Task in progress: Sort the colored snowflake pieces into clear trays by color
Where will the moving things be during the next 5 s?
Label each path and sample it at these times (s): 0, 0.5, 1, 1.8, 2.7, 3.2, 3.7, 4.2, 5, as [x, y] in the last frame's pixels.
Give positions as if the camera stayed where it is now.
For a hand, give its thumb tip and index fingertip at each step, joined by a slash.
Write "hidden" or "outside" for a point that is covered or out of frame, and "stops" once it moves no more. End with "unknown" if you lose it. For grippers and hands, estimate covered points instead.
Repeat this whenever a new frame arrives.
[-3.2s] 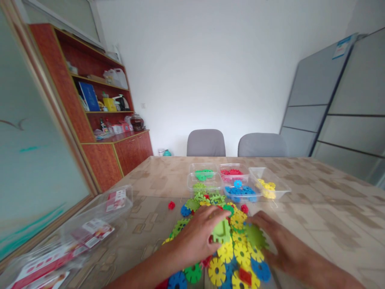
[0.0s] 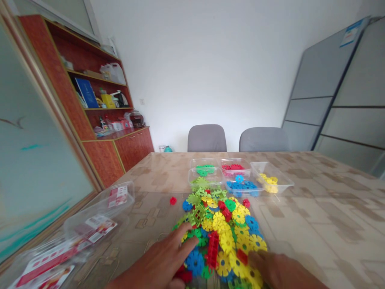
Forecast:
yellow snowflake piece: hidden [219, 223] [214, 225] [208, 227] [210, 222] [218, 218] [251, 181] [270, 180] hidden
yellow snowflake piece: hidden hidden [230, 226] [227, 226] [226, 219] [226, 217] [259, 183] [272, 181] hidden
left hand: outside/[199, 245] [213, 229]/[219, 220] [208, 226]/[210, 223] [204, 228]/[209, 227] [205, 222]/[209, 222] [220, 221]/[217, 217] [216, 214]/[218, 210] [211, 209]/[216, 210] [217, 239]/[219, 229]
right hand: [261, 278]/[247, 272] [237, 241]/[235, 236] [238, 224]/[236, 228] [234, 230]/[234, 227] [231, 224]/[230, 224] [222, 223]/[225, 222] [256, 184]/[255, 185] [280, 175]/[274, 173] [237, 222]/[237, 217]

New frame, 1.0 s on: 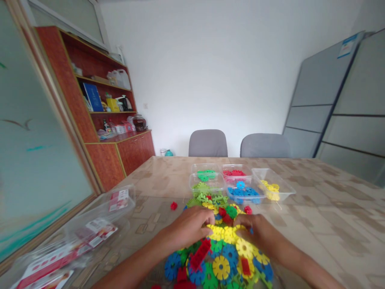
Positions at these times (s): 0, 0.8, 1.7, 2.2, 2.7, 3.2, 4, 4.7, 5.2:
yellow snowflake piece: [215, 232] [210, 234] [211, 229] [220, 225] [253, 188] [271, 187] hidden hidden hidden
yellow snowflake piece: [232, 234] [228, 234] [228, 226] [228, 224] [261, 190] [274, 188] hidden hidden hidden
yellow snowflake piece: hidden hidden hidden hidden [221, 230] [221, 230] [218, 236] stops
left hand: [209, 233]/[211, 230] [206, 235]/[211, 234] [207, 229]/[210, 229] [221, 229]/[218, 223] [217, 221]/[220, 217] [213, 215]/[217, 216] [218, 247]/[221, 237] [212, 243]/[217, 239] [219, 251]/[220, 231]
right hand: [240, 232]/[238, 236] [235, 238]/[235, 235] [232, 231]/[232, 232] [224, 230]/[226, 229] [257, 191]/[257, 192] [281, 182]/[276, 179] [239, 229]/[239, 224] [243, 230]/[255, 242] [258, 246]/[243, 244]

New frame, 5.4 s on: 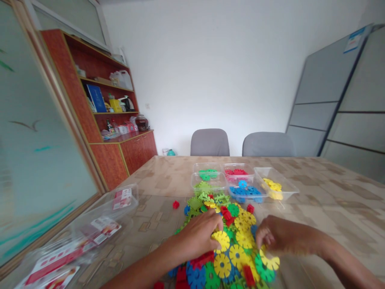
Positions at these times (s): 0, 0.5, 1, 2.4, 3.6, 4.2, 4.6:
yellow snowflake piece: [220, 241] [218, 233] [225, 234] hidden hidden hidden hidden
yellow snowflake piece: [245, 238] [244, 238] [234, 234] [237, 188] [239, 187] [250, 189] [248, 187]
left hand: [217, 245]/[221, 233] [214, 230]/[221, 229] [226, 231]/[222, 230] [214, 206]/[216, 206] [214, 210]/[218, 210] stops
right hand: [270, 251]/[258, 254] [255, 248]/[239, 235] [232, 231]/[237, 228] [237, 185]/[236, 182] [236, 183]/[235, 180] [246, 190]/[245, 185] [246, 189]/[245, 184]

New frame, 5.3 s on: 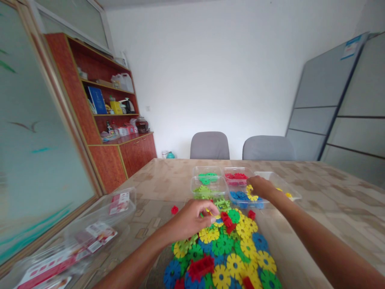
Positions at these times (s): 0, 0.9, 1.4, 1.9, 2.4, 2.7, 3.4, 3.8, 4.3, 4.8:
yellow snowflake piece: [251, 193] [250, 194] [248, 186] [246, 189] [249, 179] [272, 188] [272, 188] hidden hidden hidden
left hand: [214, 219]/[220, 218] [214, 219]/[220, 219] [215, 221]/[220, 219] [215, 221]/[219, 220] [215, 222]/[220, 220] [212, 218]/[217, 217] [183, 216]/[181, 215] [188, 224]/[190, 210] [193, 218]/[197, 212] [197, 223]/[199, 217]
right hand: [248, 190]/[248, 185] [245, 196]/[244, 192] [245, 191]/[245, 187] [242, 190]/[243, 190] [248, 177]/[252, 184] [273, 177]/[270, 178] [278, 191]/[276, 196] [254, 233]/[243, 218] [243, 233]/[234, 226] [241, 224]/[234, 217]

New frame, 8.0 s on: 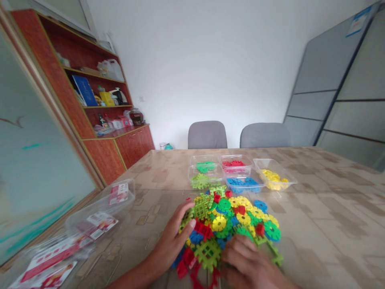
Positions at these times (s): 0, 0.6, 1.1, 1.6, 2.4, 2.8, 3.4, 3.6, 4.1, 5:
yellow snowflake piece: hidden [243, 201] [253, 198] [243, 200] [256, 196] [279, 170] [271, 177] stops
left hand: [192, 220]/[195, 206] [201, 208]/[207, 207] [207, 226]/[214, 227] [209, 225]/[214, 228] [208, 225]/[214, 228] [207, 224]/[213, 225] [193, 204]/[198, 203] [188, 206]/[193, 199] [195, 218]/[203, 204] [189, 207]/[195, 209]
right hand: [225, 269]/[222, 276] [223, 223]/[222, 223] [253, 196]/[256, 203] [243, 205]/[240, 199] [253, 197]/[268, 205] [275, 168]/[280, 178] [278, 175]/[275, 179] [264, 194]/[259, 197] [239, 204]/[236, 207] [229, 211]/[219, 204]

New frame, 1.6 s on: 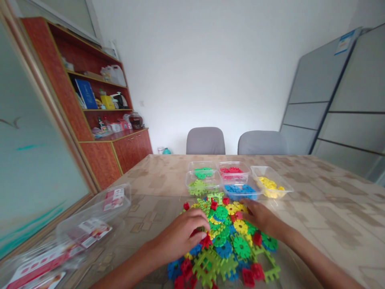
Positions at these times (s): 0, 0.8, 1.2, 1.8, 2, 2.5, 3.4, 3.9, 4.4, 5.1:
yellow snowflake piece: [241, 207] [252, 203] [274, 177] [268, 184] stops
light green lattice square piece: hidden hidden hidden [199, 215] [199, 215] [199, 215] [199, 215] [183, 233] [179, 236] [181, 232]
left hand: [206, 233]/[211, 236] [205, 233]/[211, 236] [203, 232]/[210, 233] [190, 210]/[195, 210] [185, 213]/[190, 206] [192, 225]/[201, 211] [186, 214]/[192, 216] [184, 254]/[184, 227] [173, 257]/[181, 230] [176, 254]/[183, 225]
right hand: [240, 213]/[237, 206] [250, 204]/[265, 212] [271, 175]/[276, 186] [275, 182]/[272, 186] [260, 201]/[256, 204] [236, 211]/[233, 214] [226, 218]/[216, 211] [224, 217]/[222, 220] [225, 232]/[215, 206] [229, 227]/[218, 203]

